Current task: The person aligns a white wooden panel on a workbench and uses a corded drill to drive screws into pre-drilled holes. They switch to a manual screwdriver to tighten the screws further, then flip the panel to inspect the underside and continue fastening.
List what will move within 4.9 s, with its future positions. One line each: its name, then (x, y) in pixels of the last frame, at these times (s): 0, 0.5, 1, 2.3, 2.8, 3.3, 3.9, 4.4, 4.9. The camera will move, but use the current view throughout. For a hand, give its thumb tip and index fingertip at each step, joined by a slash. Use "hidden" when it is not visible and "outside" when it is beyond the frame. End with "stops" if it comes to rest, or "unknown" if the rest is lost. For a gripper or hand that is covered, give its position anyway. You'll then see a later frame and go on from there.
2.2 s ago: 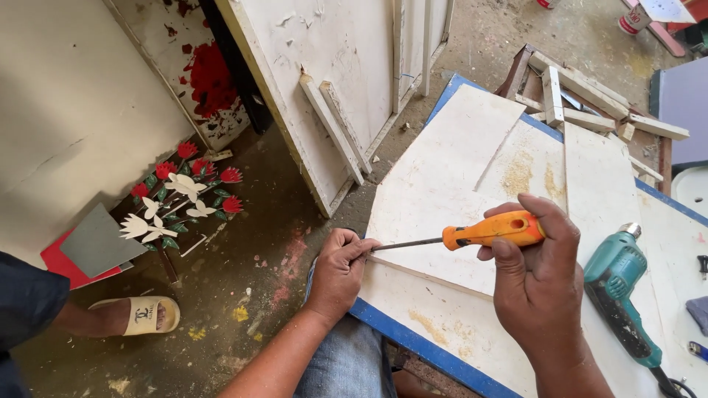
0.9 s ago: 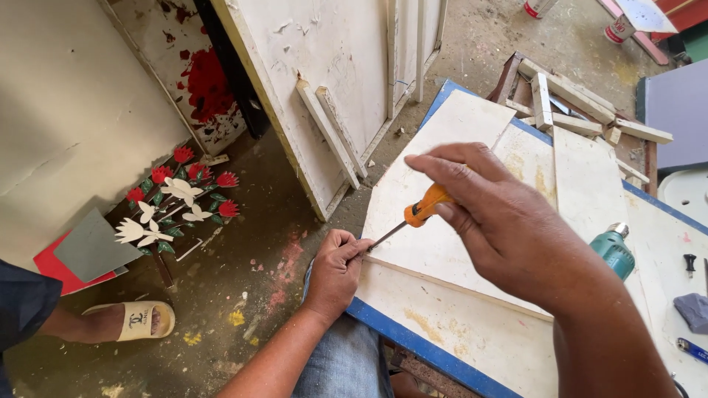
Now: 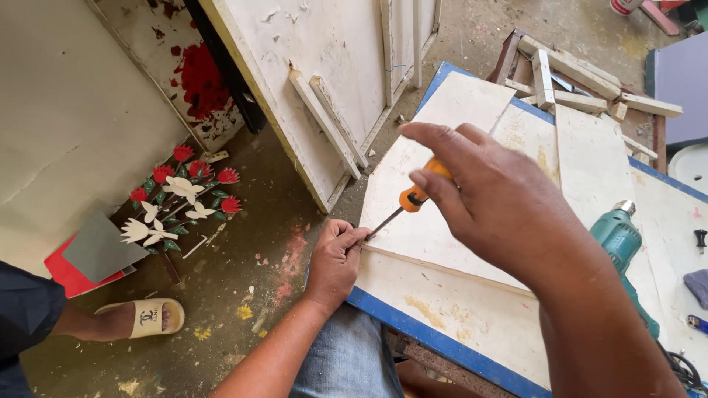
orange-handled screwdriver: (416, 196) (416, 196) (407, 198) (416, 194) (410, 191) (410, 205) (436, 181) (418, 161) (439, 169)
left hand: (363, 240)/(372, 232) (363, 239)/(371, 232) (363, 240)/(371, 233) (363, 239)/(372, 232) (363, 239)/(372, 231) (397, 237)/(394, 183) (459, 185)/(470, 143) (454, 202)/(459, 149) (469, 214)/(469, 175)
right hand: (422, 175)/(407, 130) (405, 177)/(417, 132) (400, 174)/(405, 138) (391, 172)/(451, 160) (426, 175)/(407, 121) (394, 174)/(479, 189) (436, 164)/(456, 165) (449, 156)/(422, 127) (420, 174)/(415, 132)

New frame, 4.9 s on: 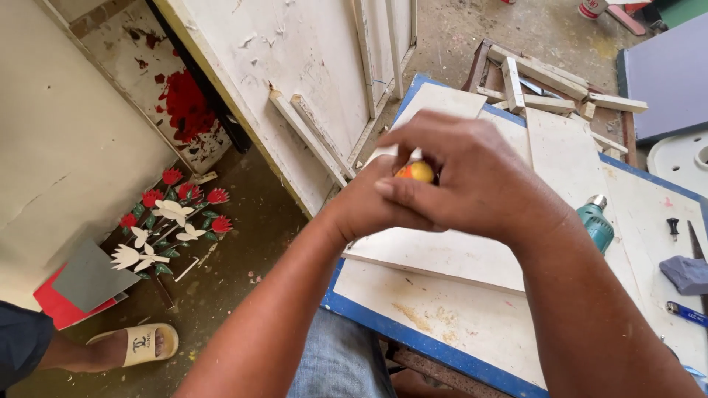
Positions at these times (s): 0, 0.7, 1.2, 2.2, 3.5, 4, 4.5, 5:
orange-handled screwdriver: (404, 179) (390, 190) (377, 187) (383, 210) (387, 199) (372, 192) hidden hidden
left hand: (437, 220)/(437, 183) (411, 194)/(403, 181) (408, 191)/(388, 185) (409, 249)/(421, 198) (405, 207)/(382, 214) (392, 196)/(372, 208) (399, 231)/(410, 203) (408, 228)/(405, 214)
right hand: (382, 185)/(376, 147) (364, 204)/(362, 174) (381, 174)/(372, 153) (352, 174)/(326, 159) (374, 121)/(359, 118) (365, 120)/(343, 112) (333, 168)/(305, 158) (342, 157)/(321, 149)

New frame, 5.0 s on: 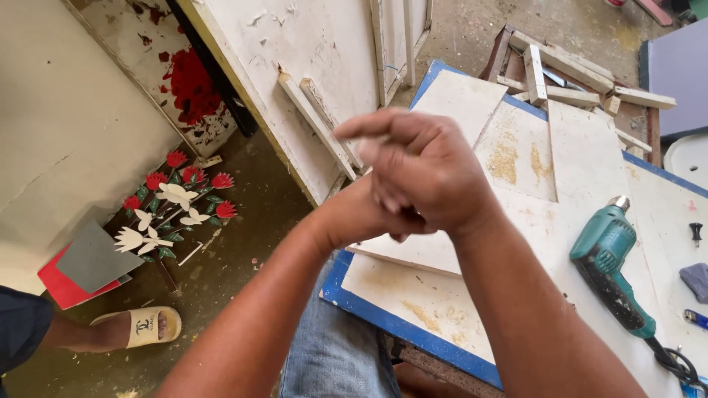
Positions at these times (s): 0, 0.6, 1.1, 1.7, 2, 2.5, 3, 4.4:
orange-handled screwdriver: hidden (404, 208) (397, 202) (389, 194) (402, 204) (405, 202) hidden (404, 199)
left hand: (424, 226)/(422, 212) (419, 215)/(398, 226) (431, 239)/(429, 229) (392, 201)/(374, 203) (423, 218)/(427, 194) (420, 218)/(406, 221) (411, 207)/(385, 220) (422, 204)/(414, 210)
right hand: (362, 149)/(338, 140) (391, 130)/(367, 119) (368, 177)/(337, 159) (393, 99)/(377, 99) (365, 159)/(339, 143) (395, 134)/(375, 128) (391, 125)/(370, 123) (390, 114)/(366, 111)

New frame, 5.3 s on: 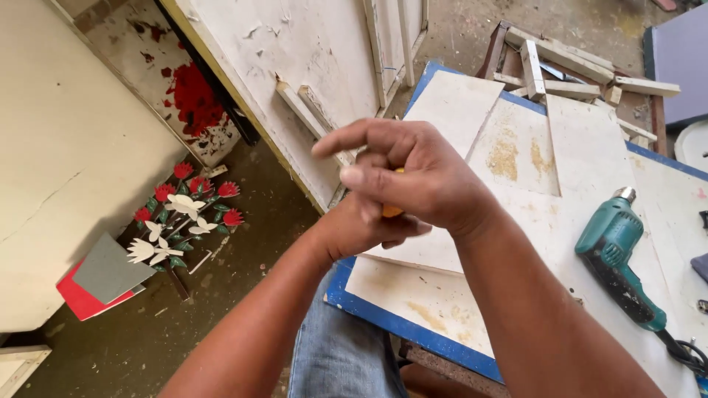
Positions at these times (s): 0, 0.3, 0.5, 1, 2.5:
left hand: (422, 226)/(407, 215) (401, 192)/(399, 203) (414, 201)/(420, 178) (409, 204)/(398, 204) (364, 234)/(364, 233)
right hand: (344, 177)/(318, 154) (416, 101)/(393, 100) (348, 147)/(324, 135) (361, 143)/(343, 129) (352, 132)/(337, 123)

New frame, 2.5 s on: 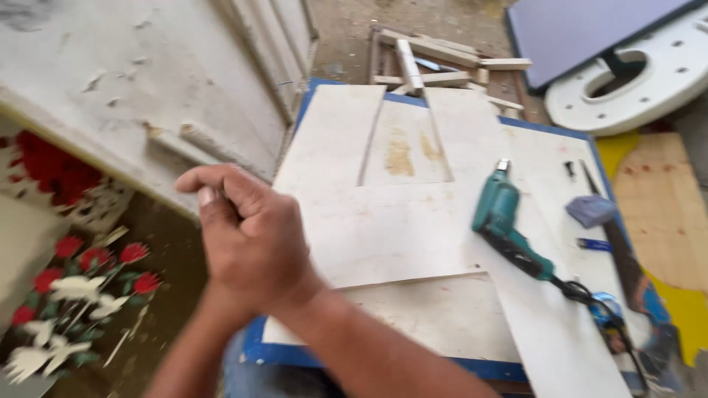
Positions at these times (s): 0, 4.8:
teal corded drill: (503, 227) (653, 258)
right hand: (194, 213)/(169, 210) (629, 290)/(669, 264)

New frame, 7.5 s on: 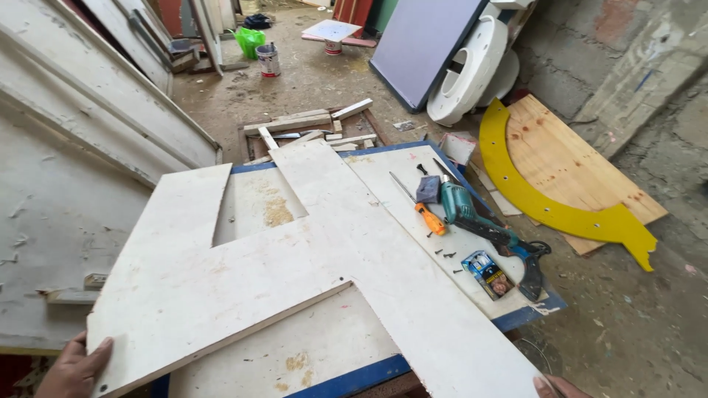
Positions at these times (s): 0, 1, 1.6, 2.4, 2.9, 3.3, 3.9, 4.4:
white cut-out wooden panel: (288, 260) (298, 174) (233, 143) (258, 212) (263, 217) stops
left hand: (110, 340)/(102, 334) outside (191, 272)/(201, 302) (201, 301)/(178, 309) (212, 318)/(186, 321) (216, 328)/(186, 326) stops

